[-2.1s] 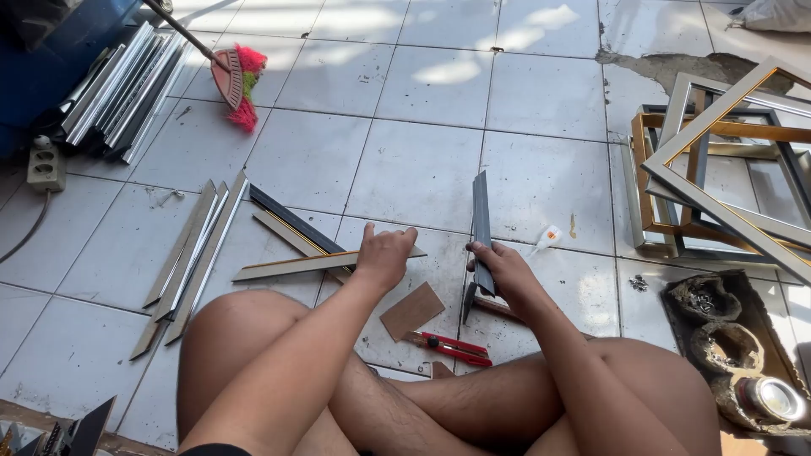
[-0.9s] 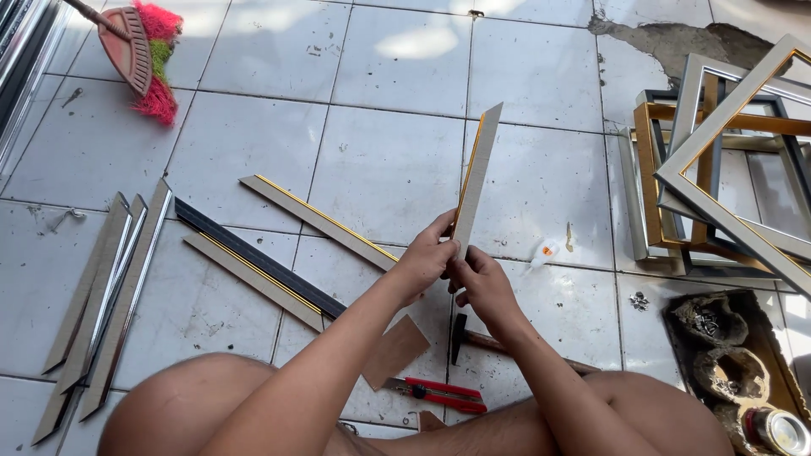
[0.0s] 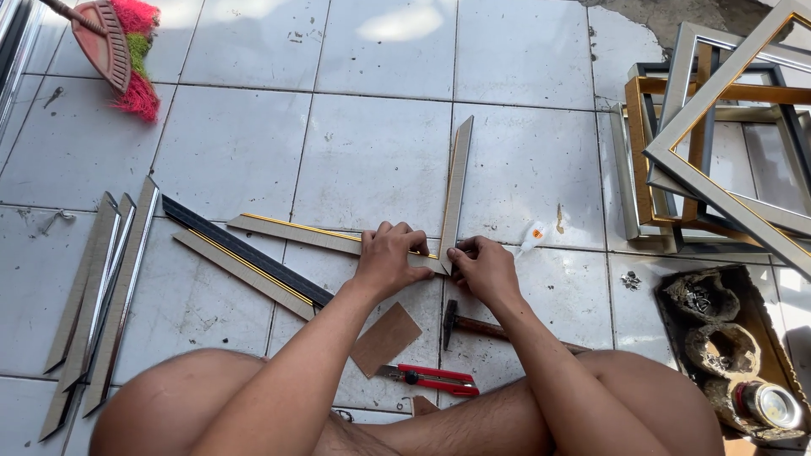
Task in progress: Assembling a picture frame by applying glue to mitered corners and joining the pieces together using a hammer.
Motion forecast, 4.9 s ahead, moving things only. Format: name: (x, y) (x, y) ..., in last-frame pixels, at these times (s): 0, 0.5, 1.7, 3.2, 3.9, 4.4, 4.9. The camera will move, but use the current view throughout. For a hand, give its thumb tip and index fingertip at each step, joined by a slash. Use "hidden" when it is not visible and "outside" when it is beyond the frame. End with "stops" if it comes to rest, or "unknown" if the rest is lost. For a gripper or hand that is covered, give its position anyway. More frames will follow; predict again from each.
small white glue bottle: (535, 236) (535, 236) (535, 236) (507, 245) (465, 280) stops
left hand: (429, 272)/(424, 256) (429, 271)/(427, 256) (429, 271)/(426, 253) (433, 267)/(445, 261) stops
right hand: (453, 254)/(461, 252) (448, 255)/(453, 265) (445, 256)/(455, 269) (511, 256)/(504, 238) (466, 296)/(471, 283) (462, 292)/(469, 281) (459, 290)/(468, 281)

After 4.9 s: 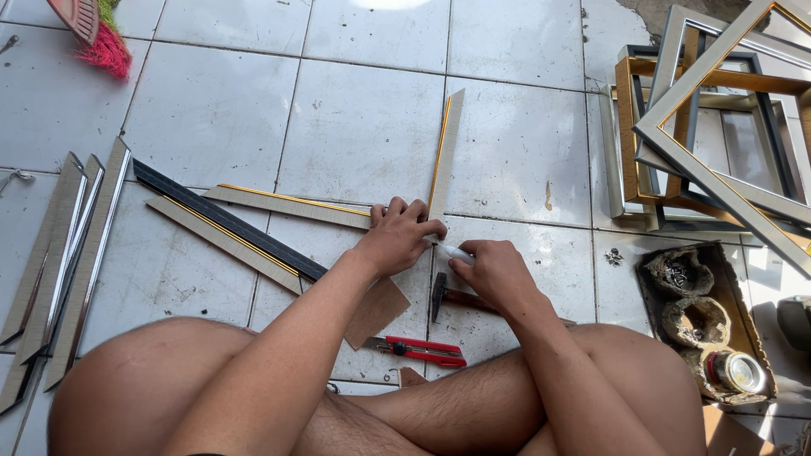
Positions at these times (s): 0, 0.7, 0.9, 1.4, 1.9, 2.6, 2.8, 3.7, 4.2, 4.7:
short grey and gold frame strip: (446, 163) (446, 163) (446, 163) (446, 163) (446, 163) (446, 163) (446, 163) (448, 163) (450, 166) (463, 173)
small white glue bottle: (457, 253) (459, 253) (471, 249) (508, 208) stops
left hand: (426, 241)/(436, 238) (426, 241)/(436, 236) (427, 241)/(437, 235) (427, 242)/(439, 237) (428, 242)/(439, 236) (430, 241)/(438, 236) (432, 241)/(435, 238) (422, 245)/(416, 225) (423, 242)/(422, 224) (435, 238)/(433, 206)
right hand: (455, 263)/(462, 255) (455, 262)/(461, 257) (467, 257)/(472, 252) (500, 217)/(508, 199) (491, 237)/(509, 224) (457, 246)/(460, 243) (464, 244)/(467, 243) (446, 224)/(446, 239) (444, 225)/(446, 241) (449, 211)/(441, 231)

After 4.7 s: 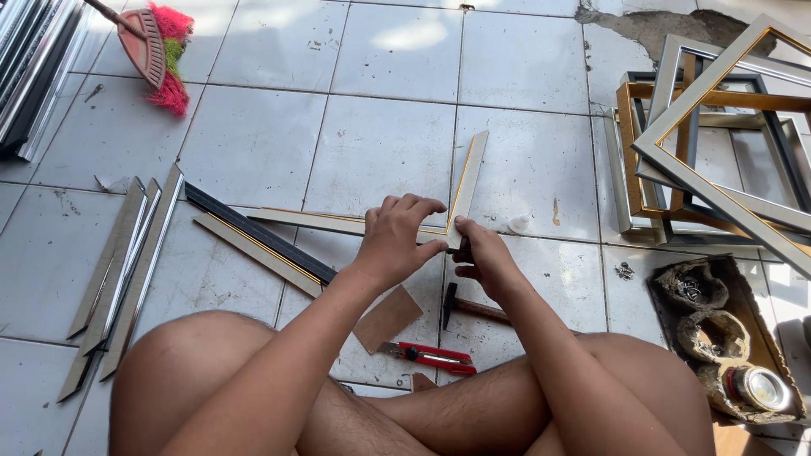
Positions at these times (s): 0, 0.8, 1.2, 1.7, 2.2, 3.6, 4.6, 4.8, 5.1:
short grey and gold frame strip: (468, 187) (525, 196) (541, 236) (519, 291) (483, 316) (369, 321) stops
long grey and gold frame strip: (348, 225) (371, 143) (374, 95) (359, 99) (372, 91) (351, 113) stops
small white glue bottle: (518, 224) (518, 224) (518, 224) (518, 224) (518, 224) (464, 240) stops
left hand: (442, 244)/(440, 215) (408, 223)/(386, 195) (408, 230)/(405, 172) (417, 245)/(418, 208) (410, 242)/(414, 211) (430, 246)/(421, 221) stops
right hand: (455, 220)/(449, 239) (435, 236)/(442, 239) (431, 239)/(442, 237) (419, 242)/(417, 220) (529, 242)/(553, 214) (450, 254)/(450, 242) (451, 252)/(448, 245) stops

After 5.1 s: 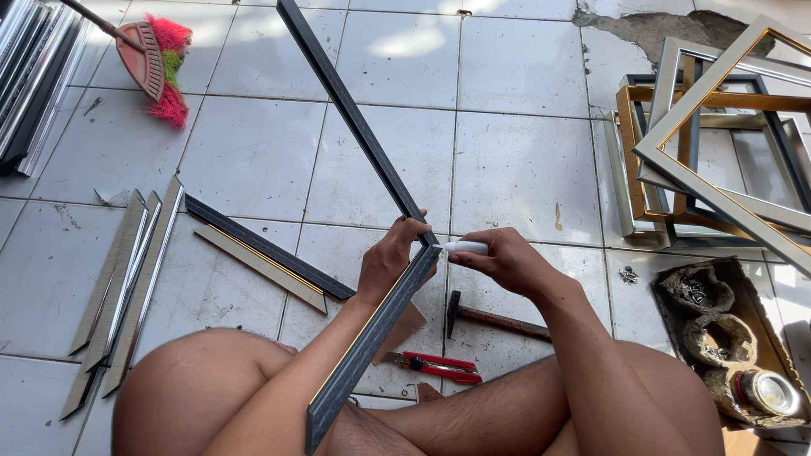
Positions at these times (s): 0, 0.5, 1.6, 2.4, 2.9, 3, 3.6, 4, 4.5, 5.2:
short grey and gold frame strip: (374, 334) (374, 334) (375, 334) (380, 327) (381, 338) (378, 337) (389, 315) (435, 243) (518, 170) (491, 195)
long grey and gold frame strip: (356, 124) (350, 128) (345, 130) (346, 139) (358, 137) (362, 131) (337, 144) (349, 164) (358, 170) (348, 179)
small white glue bottle: (469, 248) (477, 246) (481, 247) (511, 228) stops
left hand: (430, 255)/(425, 232) (430, 255)/(424, 231) (430, 253)/(422, 229) (430, 249)/(419, 225) (442, 259)/(431, 230) (444, 261)/(433, 232) (425, 247)/(415, 226) (419, 253)/(413, 233) (422, 220)/(409, 218) (415, 228)/(403, 235)
right hand: (456, 261)/(453, 259) (464, 258)/(462, 257) (467, 254)/(468, 254) (511, 240)/(523, 222) (450, 235)/(439, 240) (446, 237)/(435, 242) (430, 262)/(437, 233) (430, 254)/(427, 242) (482, 212)/(468, 225) (448, 235)/(443, 257)

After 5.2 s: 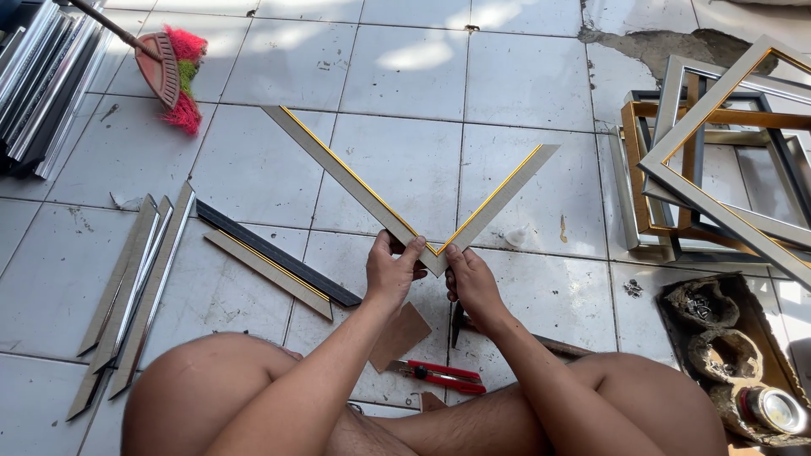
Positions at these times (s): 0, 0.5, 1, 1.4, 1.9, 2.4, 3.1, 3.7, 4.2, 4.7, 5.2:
long grey and gold frame strip: (355, 186) (366, 203) (373, 199) stops
long grey and gold frame strip: (278, 256) (278, 256) (278, 256) (278, 256) (278, 256) (278, 256) (278, 256) (333, 278) (357, 275) (372, 258) (353, 259)
short grey and gold frame strip: (269, 274) (269, 274) (269, 274) (269, 274) (269, 274) (269, 274) (269, 274) (269, 274) (269, 274) (274, 262) (455, 230)
left hand: (421, 236)/(409, 243) (417, 237)/(413, 243) (436, 277)/(432, 268) (434, 332)/(435, 300) (436, 364)/(440, 324) (439, 356)/(441, 319) (393, 285)/(394, 262) (389, 304)/(405, 295) (415, 300)/(413, 288) (331, 294)/(307, 307) (445, 312)/(432, 296)
right hand: (454, 244)/(449, 266) (443, 251)/(439, 264) (453, 263)/(455, 253) (470, 296)/(468, 285) (474, 343)/(477, 311) (476, 345)/(471, 321) (467, 320)/(467, 310) (459, 313)/(459, 302) (458, 299)/(454, 287) (464, 301)/(456, 280) (457, 277)/(450, 268)

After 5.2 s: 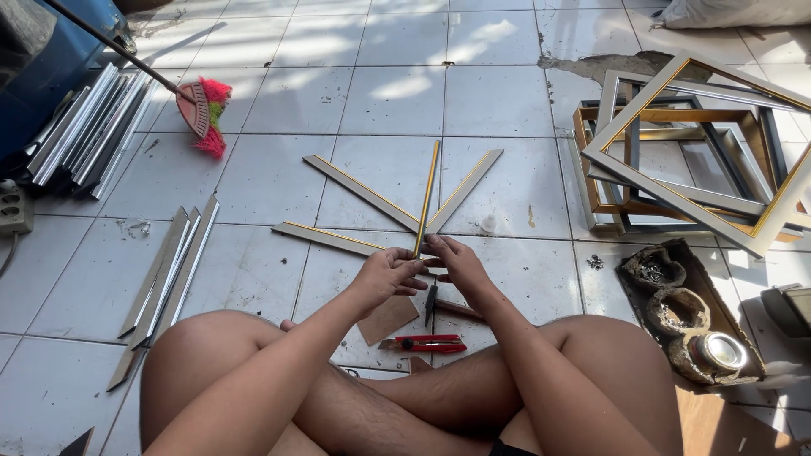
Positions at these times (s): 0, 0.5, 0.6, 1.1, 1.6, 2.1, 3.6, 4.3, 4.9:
short grey and gold frame strip: (465, 191) (465, 191) (456, 186) (422, 177) (420, 168) stops
long grey and gold frame strip: (365, 195) (365, 195) (356, 182) (326, 194) stops
small white glue bottle: (489, 223) (489, 223) (489, 223) (489, 223) (489, 223) (489, 223) (489, 223) (489, 223) (469, 245)
long grey and gold frame strip: (352, 247) (352, 247) (352, 247) (352, 247) (352, 247) (351, 244) (344, 235) stops
short grey and gold frame strip: (427, 200) (450, 205) (448, 197) (431, 199) (381, 201) (445, 190) (438, 195) stops
left hand: (420, 262)/(413, 258) (414, 231)/(410, 212) (420, 238)/(420, 212) (418, 206)/(414, 210) (375, 212)/(383, 208) (427, 272)/(422, 248) (426, 259)/(421, 246) (423, 258)/(433, 248) (426, 258)/(434, 252)
right hand: (429, 234)/(427, 236) (441, 235)/(443, 237) (439, 229)/(441, 232) (425, 227)/(419, 245) (424, 221)/(431, 200) (449, 228)/(448, 237) (434, 243)/(441, 255) (480, 243)/(490, 239) (457, 245)/(467, 240)

